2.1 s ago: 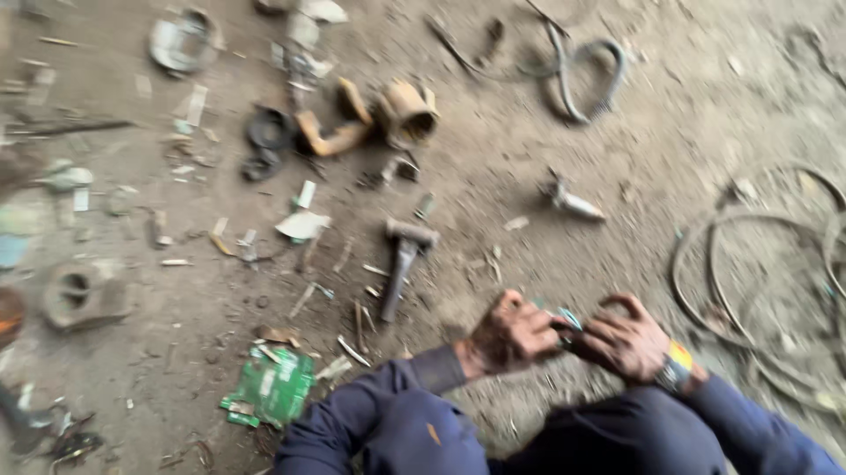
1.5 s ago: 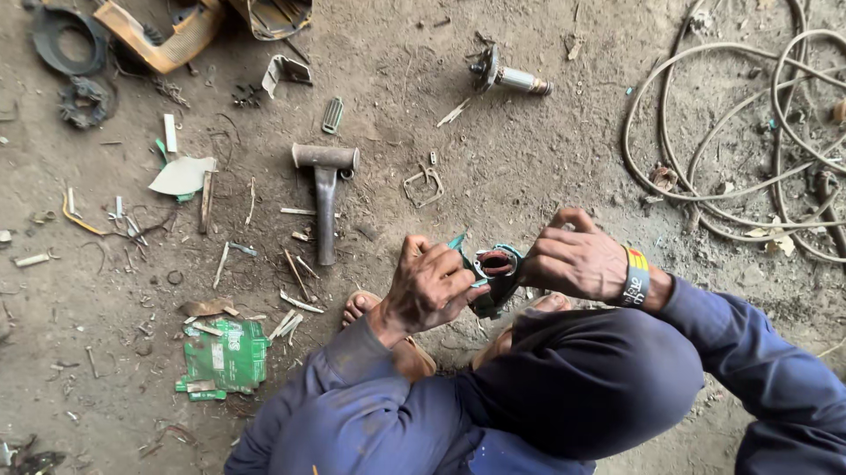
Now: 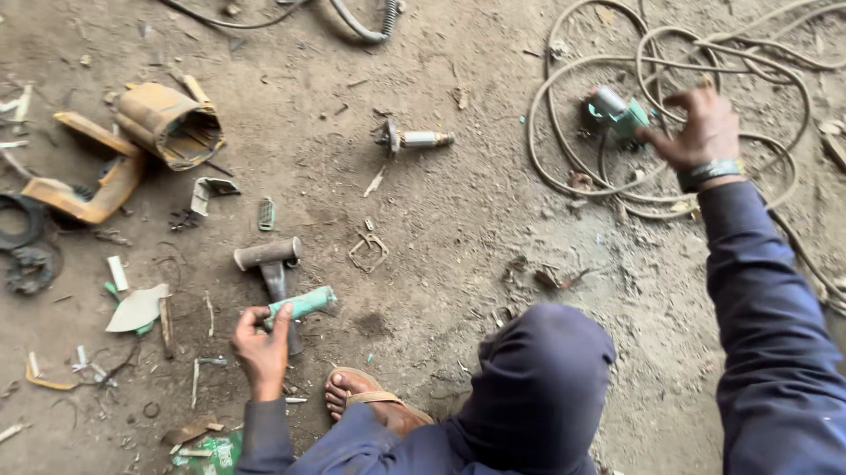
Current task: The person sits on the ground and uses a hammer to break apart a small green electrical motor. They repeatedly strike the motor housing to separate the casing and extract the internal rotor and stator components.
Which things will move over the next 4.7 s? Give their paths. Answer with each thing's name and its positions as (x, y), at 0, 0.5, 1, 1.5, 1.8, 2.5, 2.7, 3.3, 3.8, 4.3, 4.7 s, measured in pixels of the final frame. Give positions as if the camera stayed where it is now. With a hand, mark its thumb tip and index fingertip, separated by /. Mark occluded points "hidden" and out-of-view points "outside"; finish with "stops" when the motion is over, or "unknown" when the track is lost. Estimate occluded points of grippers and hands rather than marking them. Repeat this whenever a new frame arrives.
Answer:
small teal plastic cover: (301, 305) (304, 360) (266, 319) (309, 318) (340, 328) stops
teal plastic housing with switch: (628, 121) (604, 131) (578, 141) (547, 154) (477, 216) (479, 240) (480, 252) (446, 225) (448, 195) (406, 186) (405, 189)
cylindrical metal motor stator: (605, 104) (571, 130) (533, 159) (486, 195) (466, 226) (418, 300) (416, 318) (413, 282) (436, 263) (398, 246) (397, 254)
left hand: (287, 304)/(272, 314) (288, 358)/(272, 368) (254, 316)/(236, 320) (301, 324)/(269, 321) (435, 283)/(396, 223) (435, 320)/(418, 300) (434, 341)/(424, 324) (417, 289)/(397, 267) (416, 251)/(393, 238) (409, 257)/(397, 250) (412, 251)/(397, 234)

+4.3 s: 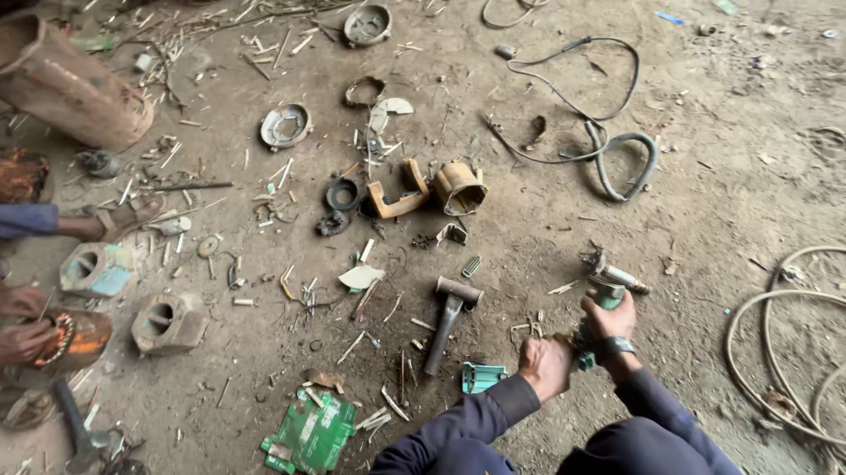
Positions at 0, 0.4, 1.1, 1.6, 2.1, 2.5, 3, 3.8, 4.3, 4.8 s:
teal plastic housing with switch: (599, 306) (600, 306) (610, 324) (583, 345) (593, 336) (593, 336) (593, 336) (593, 336) (571, 330) (558, 318)
cylindrical metal motor stator: (560, 351) (558, 356) (554, 365) (530, 353) (533, 343) (531, 343) (530, 340) (530, 336) (526, 320) (594, 334)
left hand: (561, 368)/(555, 355) (572, 362)/(566, 341) (566, 370)/(553, 345) (519, 365)/(518, 330) (489, 421)/(483, 377) (474, 417)/(465, 380) (491, 387)/(483, 351) (482, 402)/(474, 374) stops
right hand: (579, 289)/(602, 278) (597, 259)/(610, 268) (605, 289)/(611, 287) (561, 321)/(594, 308) (534, 362)/(533, 325) (538, 339)/(529, 322) (530, 333)/(525, 315) (531, 349)/(527, 319) (516, 331)/(525, 309) (575, 336)/(599, 311)

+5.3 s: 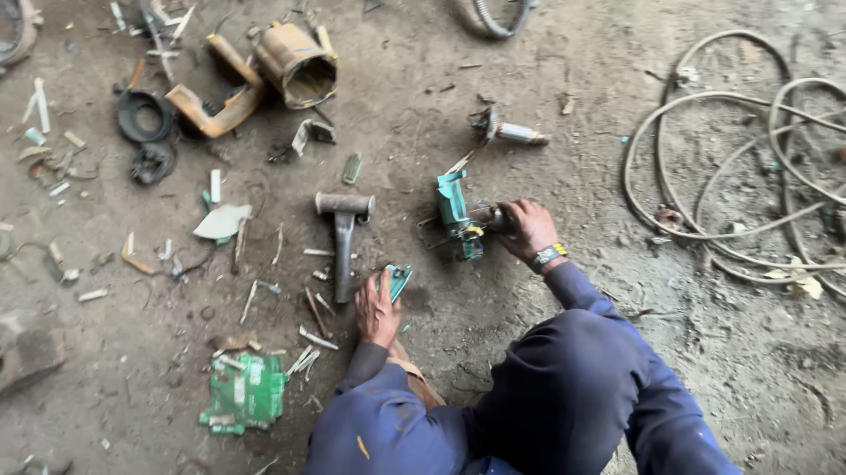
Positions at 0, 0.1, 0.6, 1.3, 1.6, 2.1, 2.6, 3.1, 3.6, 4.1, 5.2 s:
metal hammer: (344, 231) (344, 231) (343, 232) (470, 240) (432, 241) (461, 241) (459, 251) (456, 206) (447, 230) (449, 248) (452, 225)
small teal plastic cover: (395, 281) (392, 281) (371, 266) stops
teal plastic housing with switch: (456, 211) (460, 201) (460, 201) (460, 201) (460, 201) (460, 201) (460, 201) (460, 201) (460, 201) (415, 218) (415, 238)
cylindrical metal motor stator: (494, 216) (494, 219) (498, 229) (498, 235) (479, 242) (484, 229) (498, 234) stops
left hand: (403, 296)/(390, 261) (400, 293)/(381, 259) (359, 249)/(343, 239) (449, 278)/(435, 250) (412, 283)/(398, 268) (436, 280)/(423, 257) (460, 274)/(454, 259) (448, 263)/(429, 252) (437, 270)/(417, 259) (436, 282)/(418, 271) (425, 266)/(404, 244)
right hand: (492, 232)/(497, 200) (493, 235)/(498, 202) (497, 246)/(500, 218) (495, 249)/(503, 219) (478, 248)/(477, 223) (481, 248)/(485, 220) (497, 251)/(502, 219) (494, 252)/(501, 223) (488, 249)/(496, 223) (489, 244)/(495, 218) (494, 250)/(500, 222)

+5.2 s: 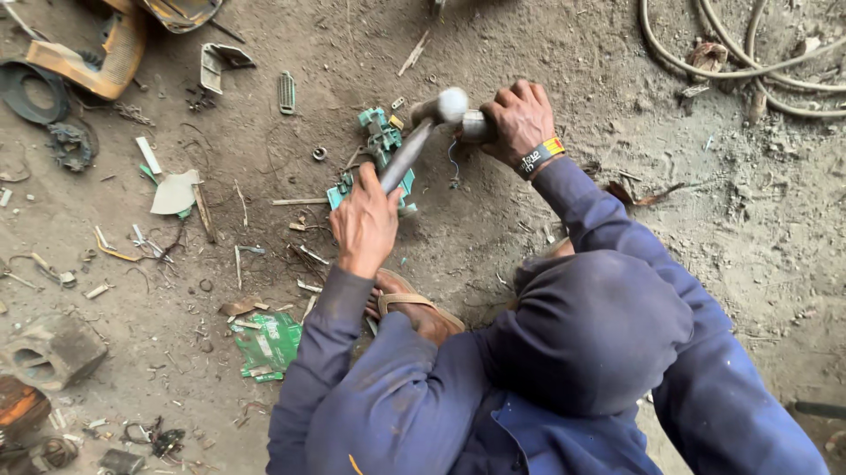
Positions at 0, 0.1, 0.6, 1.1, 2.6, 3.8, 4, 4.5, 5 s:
metal hammer: (419, 135) (422, 133) (402, 123) (393, 147) (292, 160) stops
teal plastic housing with switch: (387, 152) (387, 152) (387, 152) (387, 152) (387, 152) (503, 195) (501, 177) (462, 159) (442, 187)
cylindrical metal motor stator: (477, 127) (477, 125) (475, 127) (473, 124) (469, 125) (509, 98) (500, 81) outside (477, 54)
left hand: (401, 190)/(371, 170) (397, 183)/(365, 155) (385, 220)/(362, 184) (359, 204)/(354, 183) (335, 225)/(312, 215) (484, 166)/(491, 145) (505, 181)/(506, 136) (457, 107)/(441, 119) (443, 157)/(447, 158)
right hand: (483, 148)/(483, 113) (482, 146)/(484, 114) (479, 147)/(484, 116) (478, 145)/(482, 113) (475, 144)/(472, 101) (491, 123)/(496, 85) (479, 107)/(491, 71) outside (457, 66)/(433, 43)

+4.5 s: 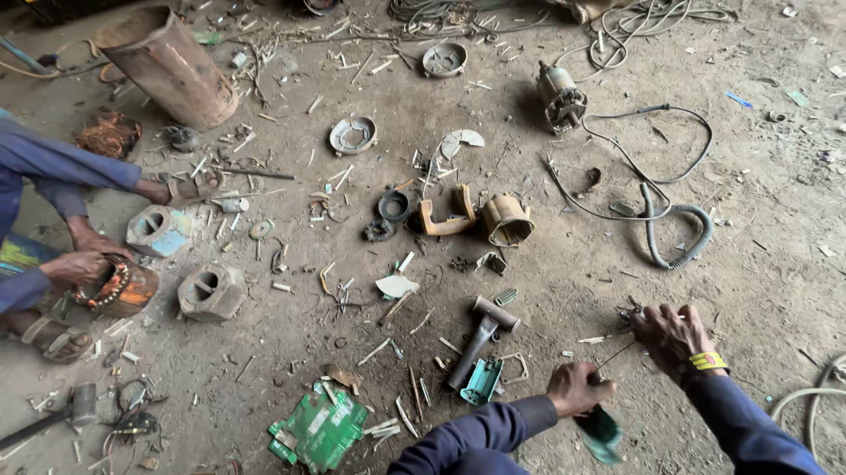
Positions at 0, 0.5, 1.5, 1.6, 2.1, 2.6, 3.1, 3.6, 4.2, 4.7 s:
metal hammer: (484, 332) (484, 332) (484, 332) (484, 332) (484, 332) (484, 332) (484, 332) (481, 341) (521, 352) (545, 390)
teal plastic housing with switch: (599, 429) (567, 436) (557, 471) (548, 469) (502, 398) (499, 384) (541, 328) (580, 357) stops
cylindrical metal motor stator: (650, 331) (647, 378) (613, 374) (610, 376) (605, 383) (599, 393) (595, 401) (595, 402) stops
left hand: (621, 394)/(599, 393) (587, 415)/(584, 420) (535, 438)/(526, 440) (528, 435)/(520, 438) (488, 369)/(525, 384) (515, 385)/(516, 379) (514, 336)/(497, 314) (480, 370)/(469, 354) (514, 401)/(506, 373) (535, 427)/(517, 411)
right hand: (639, 333)/(633, 313) (629, 374)/(621, 352) (596, 380)/(601, 373) (597, 382)/(605, 377) (597, 382)/(601, 380) (595, 401)/(598, 395) (588, 412)/(594, 395) (588, 415)/(605, 402) stops

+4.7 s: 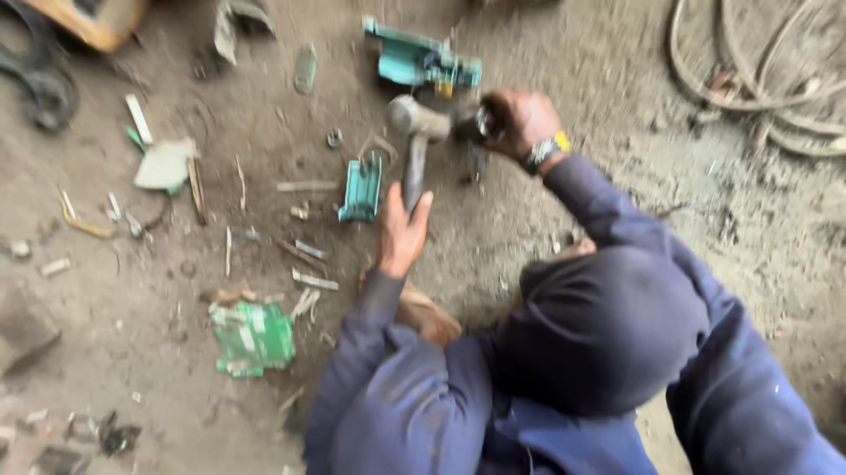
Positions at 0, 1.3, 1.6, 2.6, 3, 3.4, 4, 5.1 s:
metal hammer: (416, 148) (448, 157) (458, 148) (509, 166) (496, 162) (483, 154) (408, 193) (408, 193)
small teal plastic cover: (361, 189) (361, 189) (361, 189) (361, 189) (361, 189) (361, 189) (353, 177) (392, 58)
teal plastic housing with switch: (420, 59) (420, 59) (420, 59) (420, 59) (420, 59) (420, 59) (420, 59) (443, 67)
cylindrical metal motor stator: (478, 123) (521, 121) (578, 98) (563, 142) (609, 140) (650, 145) (536, 179) (541, 186)
left hand: (428, 196)/(403, 188) (456, 186)/(434, 166) (446, 184)/(423, 173) (482, 207)/(465, 183) (472, 198)/(453, 183) (463, 202)/(447, 196) (377, 196)/(370, 177) (410, 57)/(400, 59)
right hand: (479, 136)/(485, 103) (516, 138)/(536, 100) (560, 116)/(589, 77) (550, 155)/(572, 122) (601, 145)/(629, 136) (646, 154)/(669, 135) (534, 199)/(541, 158) (543, 202)/(544, 154)

